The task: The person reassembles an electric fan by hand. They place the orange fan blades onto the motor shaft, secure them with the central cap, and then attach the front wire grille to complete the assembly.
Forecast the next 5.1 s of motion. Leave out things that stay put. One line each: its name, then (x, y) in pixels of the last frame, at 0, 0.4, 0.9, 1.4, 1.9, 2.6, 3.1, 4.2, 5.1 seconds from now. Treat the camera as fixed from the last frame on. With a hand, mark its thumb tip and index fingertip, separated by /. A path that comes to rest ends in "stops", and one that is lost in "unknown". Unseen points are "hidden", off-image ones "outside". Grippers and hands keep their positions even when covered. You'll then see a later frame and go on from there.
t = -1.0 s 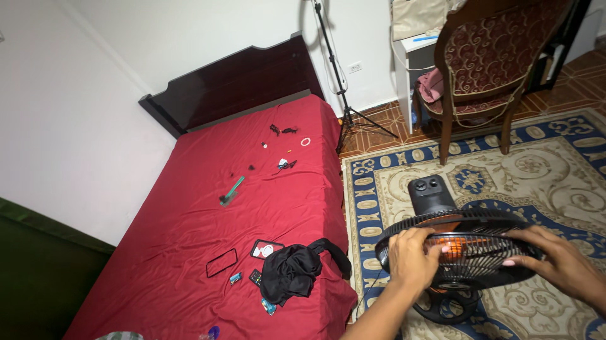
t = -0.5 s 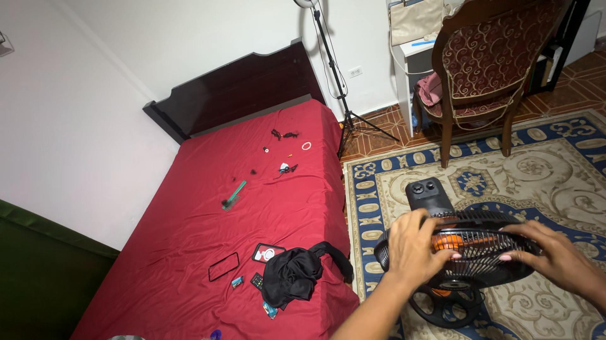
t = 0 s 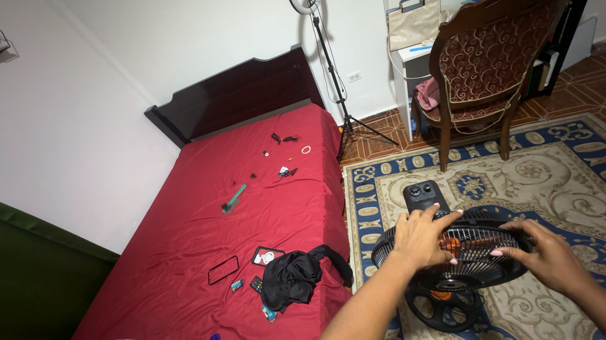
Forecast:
black wire front fan grille: (455, 259) (457, 259) (457, 258) (458, 257) (458, 258) (454, 257) (448, 260) stops
left hand: (456, 266)/(462, 212) (447, 268)/(467, 208) (448, 273)/(463, 213) (446, 274)/(461, 216) (444, 274)/(460, 218) (447, 273)/(452, 217) (446, 271)/(445, 224) (402, 253)/(384, 236) (379, 241)/(369, 250)
right hand: (500, 253)/(507, 231) (495, 252)/(508, 229) (498, 254)/(512, 230) (500, 261)/(515, 235) (495, 260)/(521, 223) (477, 251)/(476, 222) (468, 237)/(467, 226) (470, 231)/(472, 223) (476, 229)/(479, 223)

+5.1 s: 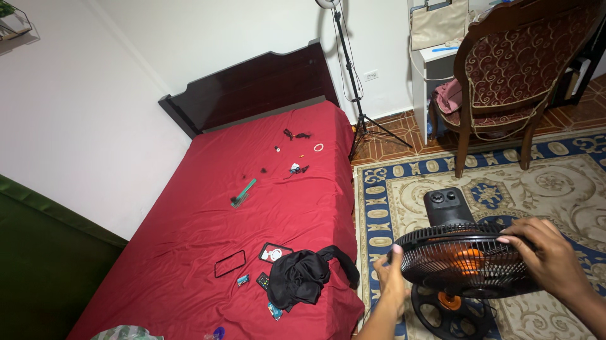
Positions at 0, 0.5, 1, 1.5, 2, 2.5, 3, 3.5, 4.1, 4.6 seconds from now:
left hand: (398, 246)/(385, 255) (399, 262)/(398, 255) (405, 257)/(406, 249) (411, 257)/(411, 243) (434, 278)/(411, 245) (429, 268)/(414, 243) (431, 268)/(415, 243) (429, 265)/(414, 242) (431, 268)/(415, 243) (431, 267)/(407, 237)
right hand: (507, 240)/(510, 234) (506, 240)/(509, 233) (512, 242)/(512, 233) (512, 243)/(512, 234) (513, 243)/(513, 233) (519, 245)/(517, 235) (518, 243)/(520, 234) (514, 262)/(541, 228) (517, 272)/(533, 229) (516, 273)/(534, 232)

